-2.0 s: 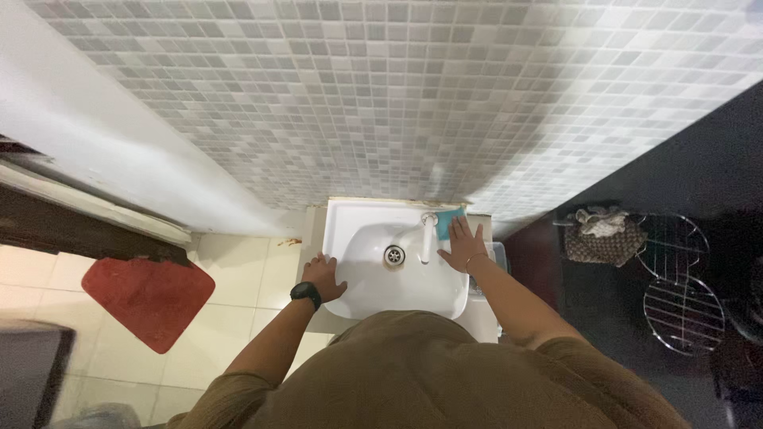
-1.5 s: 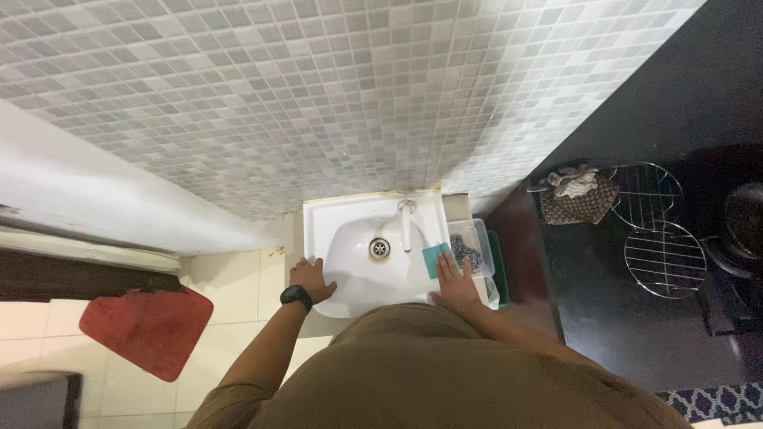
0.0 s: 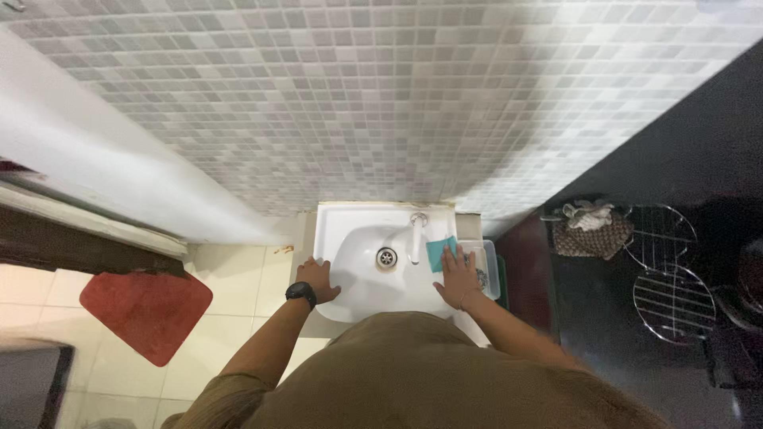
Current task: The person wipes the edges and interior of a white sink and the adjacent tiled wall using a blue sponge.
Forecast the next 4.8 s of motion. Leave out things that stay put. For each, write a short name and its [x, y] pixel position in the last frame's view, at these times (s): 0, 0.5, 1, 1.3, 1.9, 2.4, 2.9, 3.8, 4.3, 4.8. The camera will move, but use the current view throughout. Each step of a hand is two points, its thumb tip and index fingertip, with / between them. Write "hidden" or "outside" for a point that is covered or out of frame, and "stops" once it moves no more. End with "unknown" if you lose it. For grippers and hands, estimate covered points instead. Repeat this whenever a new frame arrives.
blue sponge: [442, 254] [441, 269] [442, 238] [443, 229] [444, 253] [443, 276] [439, 234] [443, 271] [440, 291] [400, 301]
left hand: [338, 289]/[324, 267] [338, 289]/[323, 267] [339, 293]/[324, 269] [340, 294]/[324, 270] [343, 289]/[320, 257] [346, 294]/[329, 261] [341, 297]/[330, 266] [338, 299]/[328, 272] [340, 301]/[334, 275] [347, 318]/[351, 294]
right hand: [435, 284]/[443, 253] [436, 298]/[443, 268] [436, 267]/[444, 239] [436, 255]/[444, 228] [437, 284]/[447, 254] [435, 308]/[445, 275] [430, 263]/[441, 234] [436, 299]/[444, 270] [430, 321]/[440, 292] [405, 321]/[396, 299]

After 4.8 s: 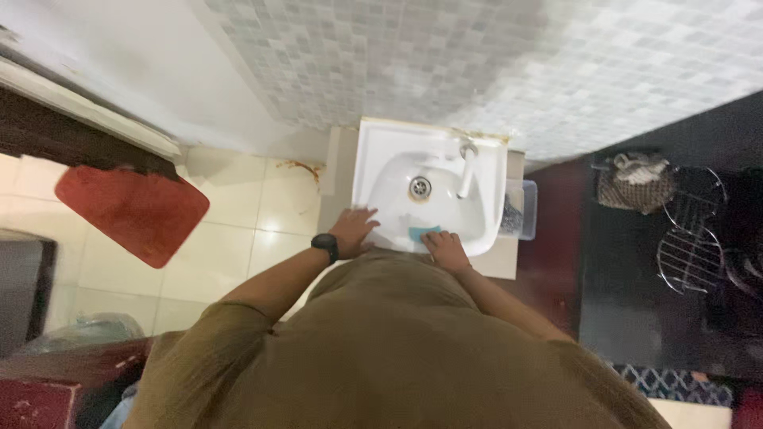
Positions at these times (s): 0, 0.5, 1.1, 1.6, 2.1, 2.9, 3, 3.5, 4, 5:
blue sponge: [424, 235] [382, 221] [355, 161] [359, 163] [356, 137] [348, 193] [349, 188] [348, 154] [353, 155] [363, 136]
left hand: [372, 246]/[378, 223] [377, 238]/[383, 217] [349, 177]/[353, 173] [355, 198]/[354, 166] [362, 173]/[354, 135] [345, 226]/[341, 195] [345, 222]/[341, 191] [356, 196]/[340, 159] [359, 194]/[347, 157] [369, 173]/[356, 133]
right hand: [427, 255]/[421, 233] [395, 224]/[391, 220] [440, 240]/[441, 232] [456, 237]/[458, 230] [453, 227]/[456, 219] [455, 223]/[461, 213] [457, 220]/[467, 205] [454, 218]/[496, 202] [435, 235]/[490, 203] [438, 243]/[485, 196]

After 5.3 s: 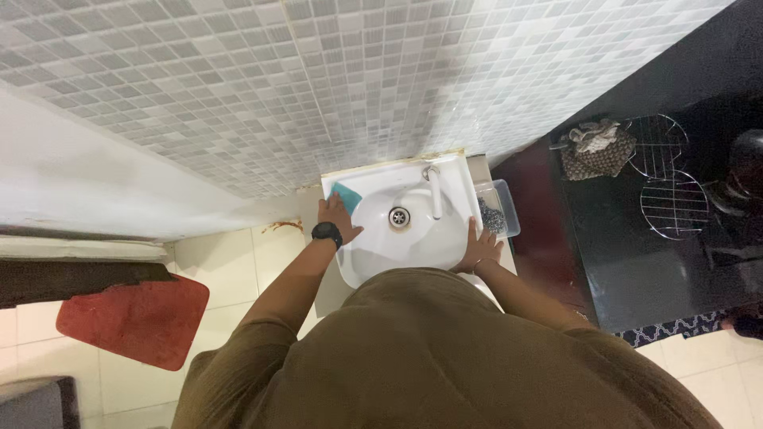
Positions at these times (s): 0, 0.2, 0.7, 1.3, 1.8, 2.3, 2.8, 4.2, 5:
blue sponge: [346, 198] [347, 218] [349, 221] [343, 190] [350, 234] [350, 222] [346, 224] [358, 211] [347, 222]
left hand: [361, 230]/[340, 207] [359, 251]/[343, 229] [357, 262]/[340, 236] [353, 229]/[334, 192] [360, 270]/[343, 237] [364, 256]/[346, 220] [345, 240]/[345, 222] [370, 242]/[358, 211] [364, 258]/[347, 224]
right hand: [447, 275]/[474, 218] [447, 277]/[474, 219] [446, 280]/[475, 220] [448, 274]/[474, 215] [449, 277]/[476, 216] [450, 280]/[477, 219] [449, 259]/[471, 216] [452, 249]/[464, 216] [446, 252]/[466, 215]

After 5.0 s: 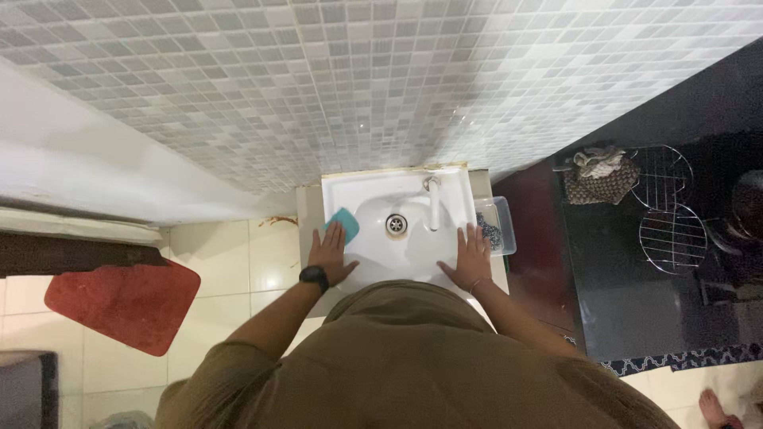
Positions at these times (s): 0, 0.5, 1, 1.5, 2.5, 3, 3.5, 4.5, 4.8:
blue sponge: [342, 225] [338, 217] [341, 256] [345, 213] [351, 257] [374, 269] [396, 266] [437, 211] [439, 213]
left hand: [357, 263]/[341, 227] [352, 253]/[337, 219] [351, 293]/[340, 260] [356, 253]/[345, 215] [359, 298]/[351, 260] [363, 304]/[373, 274] [385, 304]/[396, 266] [337, 265]/[320, 234] [338, 264]/[321, 234]
right hand: [439, 262]/[462, 226] [443, 261]/[458, 229] [442, 267]/[456, 236] [445, 271]/[461, 242] [451, 273]/[465, 245] [417, 294]/[408, 261] [417, 295]/[397, 263] [428, 236]/[439, 206] [429, 241]/[441, 210]

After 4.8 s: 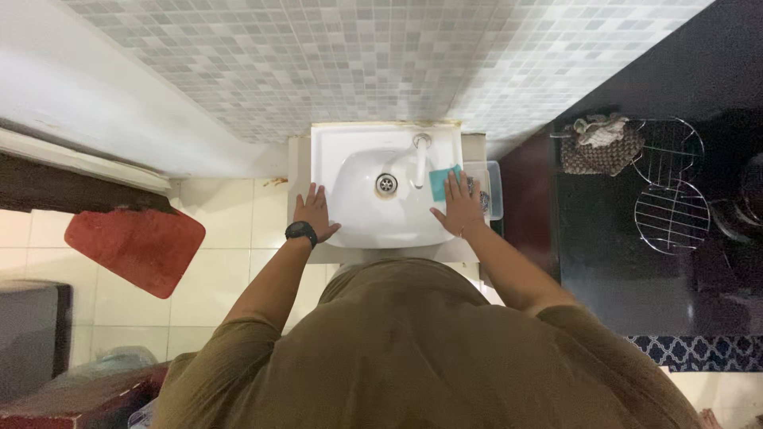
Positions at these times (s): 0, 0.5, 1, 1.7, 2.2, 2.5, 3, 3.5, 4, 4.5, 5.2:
blue sponge: [445, 182] [450, 226] [446, 179] [449, 174] [451, 218] [451, 208] [448, 163] [458, 158] [457, 217] [459, 190] [454, 153]
right hand: [432, 210]/[448, 179] [440, 253]/[453, 222] [435, 204]/[448, 174] [439, 201]/[452, 171] [438, 245]/[452, 216] [439, 237]/[452, 207] [435, 190]/[451, 159] [440, 190]/[459, 158] [438, 248]/[455, 217] [439, 223]/[457, 190] [436, 183]/[451, 153]

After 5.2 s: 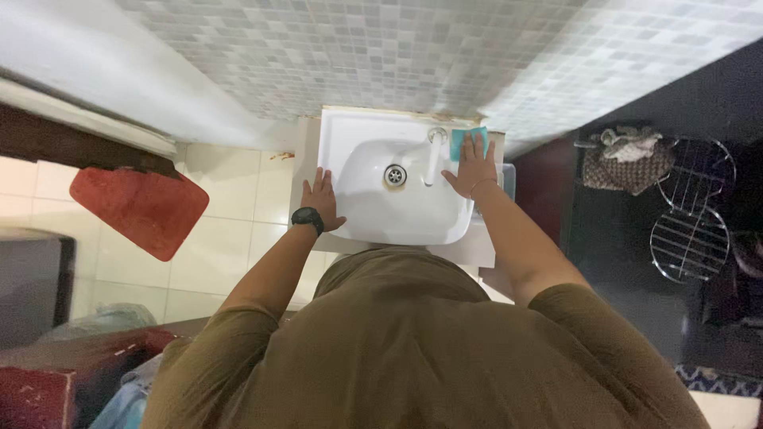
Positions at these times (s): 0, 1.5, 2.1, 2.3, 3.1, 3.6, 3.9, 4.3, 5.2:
blue sponge: [467, 143] [464, 174] [468, 146] [466, 164] [461, 208] [437, 194] [399, 212] [393, 206] [393, 218]
left hand: [343, 220]/[327, 184] [345, 219]/[330, 183] [346, 219]/[332, 183] [346, 218]/[332, 181] [346, 216]/[330, 188] [363, 212]/[359, 180] [392, 215]/[395, 203] [385, 220]/[384, 208] [386, 229]/[387, 218]
right hand: [444, 173]/[464, 142] [441, 204]/[461, 170] [444, 175]/[464, 144] [442, 192]/[462, 160] [446, 234]/[457, 206] [451, 199]/[447, 196] [406, 216]/[403, 206] [582, 164]/[596, 141] [670, 131]/[705, 103]

